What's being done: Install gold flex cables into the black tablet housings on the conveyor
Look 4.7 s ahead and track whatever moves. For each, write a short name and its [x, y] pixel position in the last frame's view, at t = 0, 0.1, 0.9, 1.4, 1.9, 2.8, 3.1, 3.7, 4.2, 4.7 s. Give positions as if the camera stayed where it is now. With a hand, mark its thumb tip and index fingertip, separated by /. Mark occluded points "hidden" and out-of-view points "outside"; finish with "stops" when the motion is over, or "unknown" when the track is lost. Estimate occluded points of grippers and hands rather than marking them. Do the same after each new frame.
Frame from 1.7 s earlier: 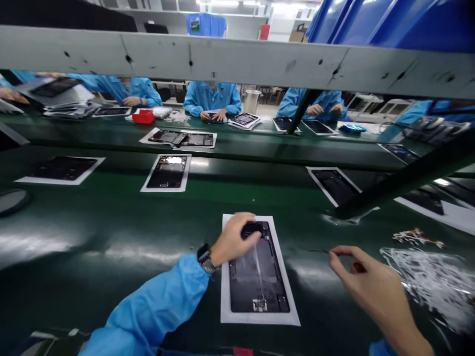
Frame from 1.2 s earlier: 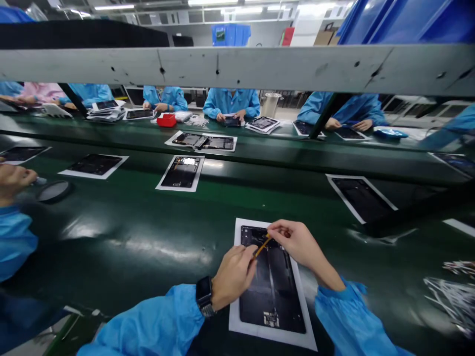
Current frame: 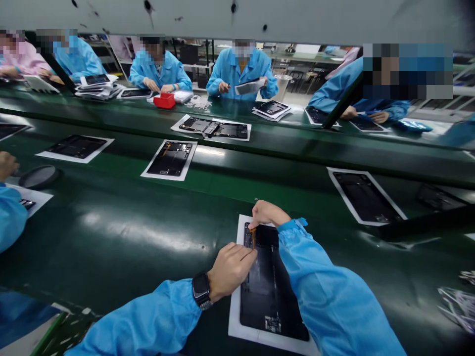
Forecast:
gold flex cable: [253, 238] [253, 239] [255, 242] [256, 240] [257, 240] [257, 240] [258, 239] [254, 246] [247, 250] [243, 250]
left hand: [253, 258]/[258, 255] [253, 257]/[258, 254] [254, 259]/[258, 257] [254, 260]/[259, 257] [254, 266]/[259, 261] [255, 266]/[259, 261] [260, 274]/[258, 262] [253, 281]/[255, 266] [246, 276]/[250, 248] [245, 278]/[249, 250]

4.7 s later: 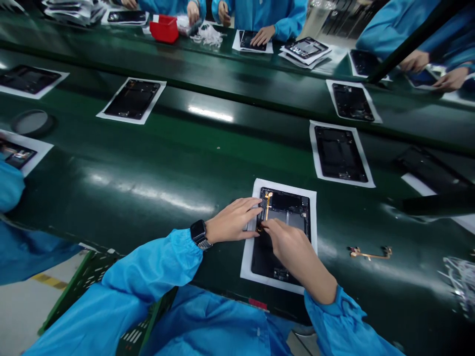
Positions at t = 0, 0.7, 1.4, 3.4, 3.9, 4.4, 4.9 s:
black tablet housing on white sheet: [281, 235] [281, 235] [285, 240] [287, 104] stops
black tablet housing on white sheet: [341, 154] [341, 154] [341, 154] [308, 192] [299, 253] [294, 246] [294, 246]
gold flex cable: [267, 209] [276, 213] [327, 227] [272, 79] stops
gold flex cable: [370, 255] [370, 255] [370, 255] hidden [396, 287] [366, 279] [330, 271]
left hand: [259, 235]/[265, 211] [259, 235]/[266, 212] [262, 216]/[267, 200] [295, 222]/[296, 220] [300, 280]/[303, 272] [332, 273]/[341, 261] [336, 276]/[332, 283]
right hand: [271, 229]/[263, 227] [271, 230]/[262, 229] [283, 219]/[275, 216] unknown

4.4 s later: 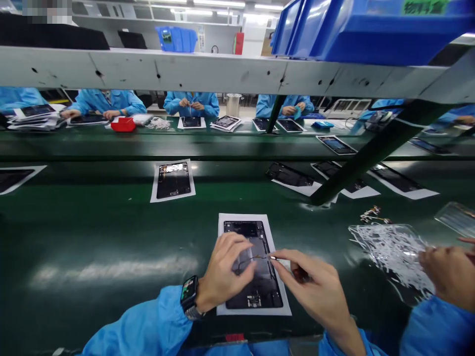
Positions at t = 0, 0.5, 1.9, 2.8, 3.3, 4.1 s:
gold flex cable: [263, 257] [251, 263] [246, 263] [246, 264] [257, 265] [231, 238]
left hand: [253, 264]/[254, 253] [253, 265]/[258, 273] [249, 267]/[249, 276] [247, 265]/[248, 278] [241, 278]/[237, 278] [226, 256]/[230, 251]
right hand: [278, 261]/[275, 256] [258, 275]/[256, 269] [257, 276]/[252, 270] [254, 276]/[249, 265] [266, 269]/[264, 267] [233, 225]/[232, 228]

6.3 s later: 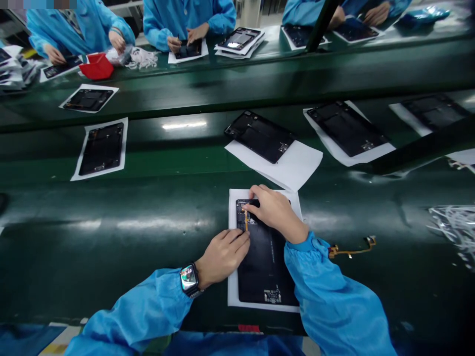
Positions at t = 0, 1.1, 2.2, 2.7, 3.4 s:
gold flex cable: [246, 222] [246, 224] [245, 226] [245, 226] [243, 235]
left hand: [246, 247]/[249, 242] [243, 272]/[250, 252] [238, 277]/[246, 254] [238, 277]/[247, 256] [246, 223]/[247, 213]
right hand: [246, 205]/[252, 199] [259, 248]/[252, 247] [249, 251]/[238, 248] [255, 251]/[246, 248] [299, 252]/[289, 249]

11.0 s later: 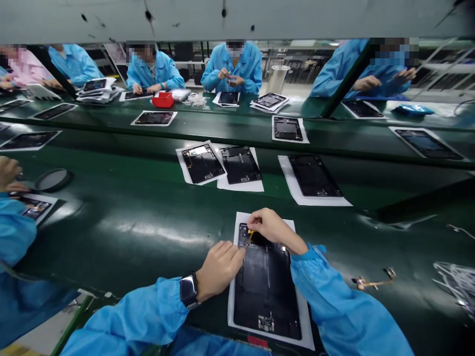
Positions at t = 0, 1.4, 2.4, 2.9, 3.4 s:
left hand: [241, 255]/[245, 252] [244, 258]/[250, 253] [246, 262]/[250, 258] stops

